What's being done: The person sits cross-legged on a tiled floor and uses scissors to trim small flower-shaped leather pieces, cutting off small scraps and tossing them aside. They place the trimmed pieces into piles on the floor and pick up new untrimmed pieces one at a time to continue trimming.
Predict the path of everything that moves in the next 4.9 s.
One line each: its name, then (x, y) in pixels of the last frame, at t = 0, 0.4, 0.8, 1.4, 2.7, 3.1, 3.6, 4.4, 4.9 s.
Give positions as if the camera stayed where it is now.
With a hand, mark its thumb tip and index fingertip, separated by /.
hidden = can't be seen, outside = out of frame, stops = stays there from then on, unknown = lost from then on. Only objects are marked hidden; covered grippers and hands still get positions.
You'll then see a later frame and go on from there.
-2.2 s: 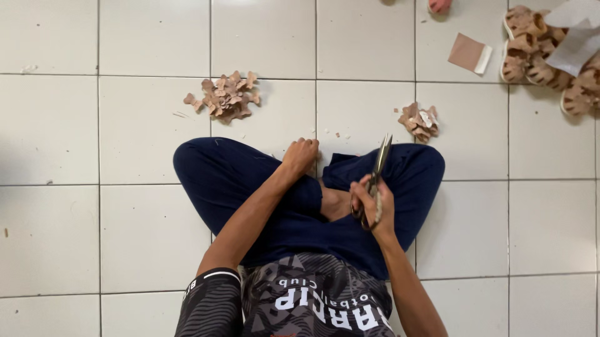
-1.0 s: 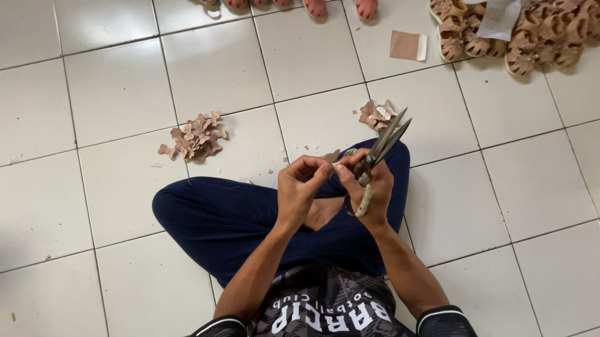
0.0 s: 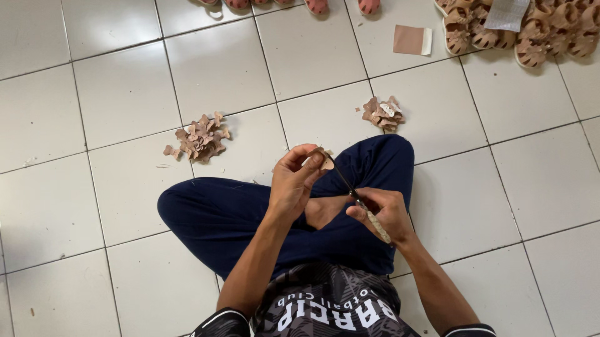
large metal scissors: (356, 197) (363, 197) (359, 194) (331, 201) (395, 190) (408, 181) (449, 153) (465, 154) (411, 198)
tan flower-shaped leather piece: (324, 159) (331, 164) (243, 150) hidden hidden hidden hidden hidden hidden
tan flower-shaped leather piece: hidden hidden hidden hidden hidden (396, 110) (408, 156) (418, 159) (399, 147)
left hand: (319, 157)/(320, 151) (328, 158)/(328, 150) (245, 149)/(240, 146) (220, 139)/(215, 130) (395, 129)/(390, 116) (394, 107)/(391, 107) (403, 152)/(401, 148) (406, 162)/(403, 164) (390, 145)/(392, 146)
right hand: (348, 213)/(352, 199) (354, 210)/(359, 212) (356, 198)/(353, 211) (334, 199)/(326, 213) (399, 194)/(378, 197) (405, 180)/(390, 183) (420, 157)/(428, 150) (426, 156)/(441, 152) (394, 209)/(410, 195)

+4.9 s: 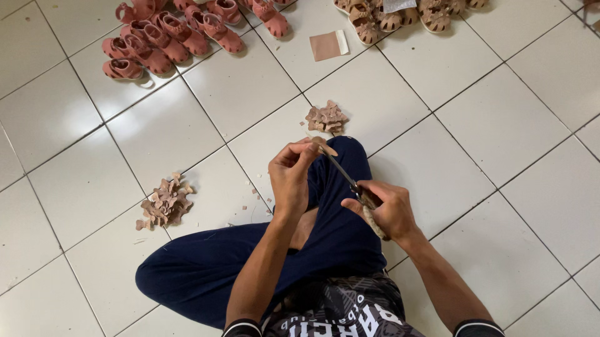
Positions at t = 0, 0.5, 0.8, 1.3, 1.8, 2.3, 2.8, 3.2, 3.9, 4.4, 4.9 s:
large metal scissors: (357, 189) (361, 192) (359, 194) (365, 196) (363, 206) (357, 217) (359, 209) (360, 216) (365, 161) (361, 164) (354, 163)
tan flower-shaped leather piece: (322, 146) (335, 149) (329, 148) (334, 154) (327, 164) (300, 182) (144, 205) hidden hidden hidden hidden
tan flower-shaped leather piece: hidden hidden hidden hidden hidden (343, 176) (343, 176) (339, 174) (330, 169) (329, 170) (326, 179)
left hand: (312, 147)/(316, 147) (325, 156)/(328, 158) (322, 154)/(328, 156) (329, 161)/(331, 160) (329, 170)/(330, 169) (302, 181)/(297, 176) (160, 207)/(144, 205) (334, 189)/(344, 177) (323, 167)/(325, 160) (329, 181)/(325, 172) (325, 186)/(324, 186)
right hand: (343, 206)/(358, 186) (347, 208)/(359, 191) (343, 208)/(358, 191) (350, 210)/(362, 197) (353, 212)/(359, 215) (368, 207)/(351, 231) (364, 195)/(353, 220) (363, 205)/(357, 229) (342, 174)/(348, 164) (339, 175)/(345, 166) (335, 181)/(337, 172)

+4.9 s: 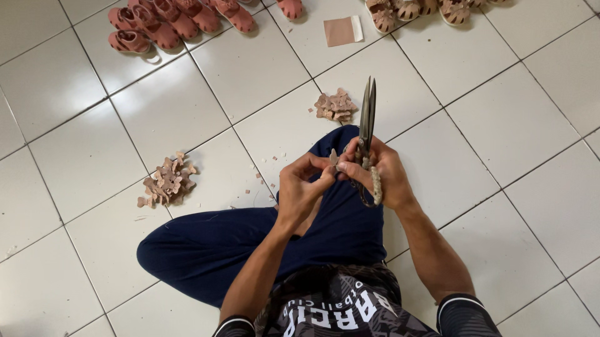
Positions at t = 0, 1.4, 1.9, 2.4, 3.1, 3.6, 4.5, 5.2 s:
large metal scissors: (364, 147) (339, 187) (338, 192) (338, 194) (327, 174) (320, 172) (334, 207) (360, 178)
tan flower-shaped leather piece: (334, 162) (296, 152) (299, 163) (297, 167) (177, 178) hidden hidden hidden
left hand: (332, 169)/(331, 170) (295, 152)/(297, 148) (300, 160)/(299, 157) (300, 165)/(298, 162) (186, 176)/(187, 175) (144, 186)/(134, 196) (281, 163)/(283, 161) (325, 118)/(329, 109)
right hand: (343, 164)/(346, 155) (330, 201)/(336, 192) (332, 211)/(336, 203) (330, 209)/(337, 207) (324, 173)/(324, 188) (316, 168)/(319, 183) (341, 201)/(333, 220) (366, 178)/(348, 189)

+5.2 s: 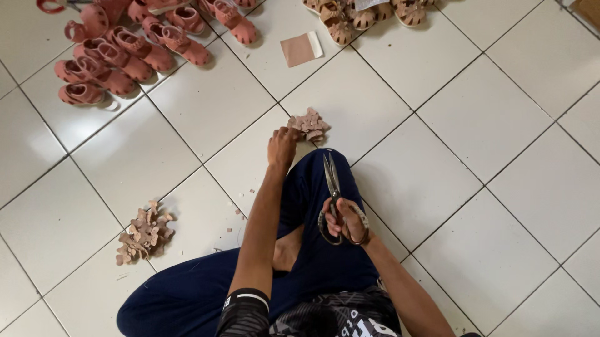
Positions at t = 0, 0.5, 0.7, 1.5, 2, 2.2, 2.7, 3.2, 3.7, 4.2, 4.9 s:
large metal scissors: (336, 198) (331, 197) (317, 213) (325, 221) (345, 219) (343, 215) (346, 202) (344, 196) (354, 226) (374, 211) (367, 194)
tan flower-shaped leather piece: hidden (282, 146) (270, 159) (294, 192) (317, 189) (309, 183) (183, 221) hidden hidden hidden hidden
tan flower-shaped leather piece: hidden hidden hidden hidden hidden (330, 174) (330, 174) (330, 174) (324, 181) (317, 188) (339, 200)
left hand: (294, 137)/(296, 127) (273, 150)/(273, 140) (270, 166)/(262, 153) (292, 191)/(293, 184) (315, 185)/(317, 180) (306, 182)/(305, 177) (179, 218)/(169, 214) (133, 240)/(112, 239) (330, 198)/(337, 185) (311, 189)/(312, 186) (337, 209)/(338, 205)
right hand: (341, 198)/(325, 210) (331, 198)/(319, 209) (312, 222)/(311, 224) (320, 234)/(318, 232) (343, 223)/(345, 239) (345, 212)/(339, 231) (349, 200)/(341, 217) (345, 192)/(341, 211) (347, 230)/(361, 243) (353, 225)/(361, 220) (348, 206)/(355, 195)

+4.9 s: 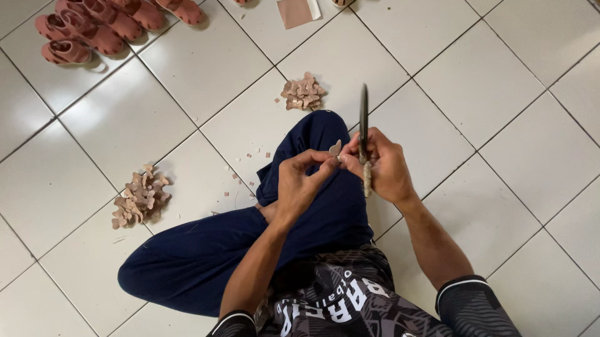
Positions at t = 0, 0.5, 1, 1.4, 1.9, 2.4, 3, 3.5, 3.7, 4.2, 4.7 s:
large metal scissors: (364, 145) (362, 132) (346, 180) (344, 182) (360, 156) (315, 141) (279, 201) (297, 191) (330, 159) (342, 149) (324, 166)
tan flower-shaped leather piece: (336, 153) (335, 161) (306, 150) (307, 151) (309, 149) (290, 166) hidden hidden hidden hidden hidden
left hand: (333, 161)/(334, 158) (332, 167)/(329, 149) (302, 150)/(302, 143) (302, 150)/(302, 145) (302, 147)/(305, 140) (286, 169)/(284, 159) (123, 203)/(99, 203) (210, 173)/(209, 165) (229, 163)/(227, 170) (303, 102)/(292, 101) (275, 119)/(274, 114)
right hand: (345, 157)/(352, 147) (344, 154)/(349, 143) (342, 196)/(345, 187) (339, 199)/(343, 190) (339, 171)/(343, 168) (295, 161)/(301, 150) (273, 215)/(278, 216) (298, 193)/(301, 206) (334, 157)/(325, 171) (340, 151)/(330, 160) (319, 177)/(315, 174)

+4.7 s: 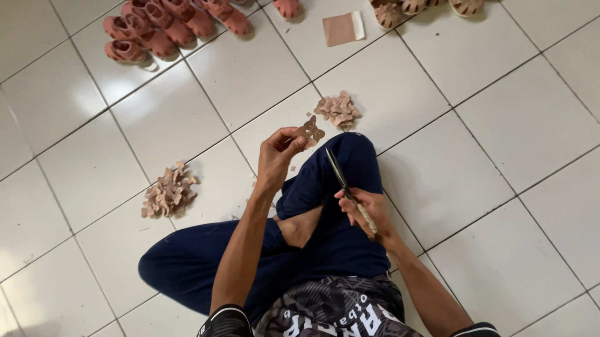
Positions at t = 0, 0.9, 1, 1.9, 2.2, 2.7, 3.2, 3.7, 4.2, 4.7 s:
large metal scissors: (347, 191) (335, 199) (334, 199) (355, 200) (351, 200) (354, 191) (344, 200) (328, 163) (305, 165) (303, 157)
tan flower-shaped leather piece: (308, 133) (306, 153) (308, 160) (312, 165) (276, 176) hidden hidden hidden hidden hidden
tan flower-shaped leather piece: hidden hidden hidden hidden (331, 160) (331, 160) (307, 163) (277, 167) (275, 166) (274, 174)
left hand: (304, 139)/(304, 134) (301, 157)/(302, 154) (304, 160)/(305, 156) (307, 161)/(306, 159) (275, 174)/(271, 168) (143, 198)/(125, 198) (332, 176)/(336, 169) (270, 160)/(273, 156) (276, 179)/(274, 169) (276, 180)/(276, 182)
right hand: (340, 201)/(337, 197) (329, 213)/(326, 205) (330, 211)/(325, 206) (352, 207)/(354, 221) (353, 204)/(350, 219) (354, 189)/(351, 204) (342, 203)/(349, 217) (307, 182)/(312, 173) (283, 173)/(290, 162) (282, 177)/(289, 168)

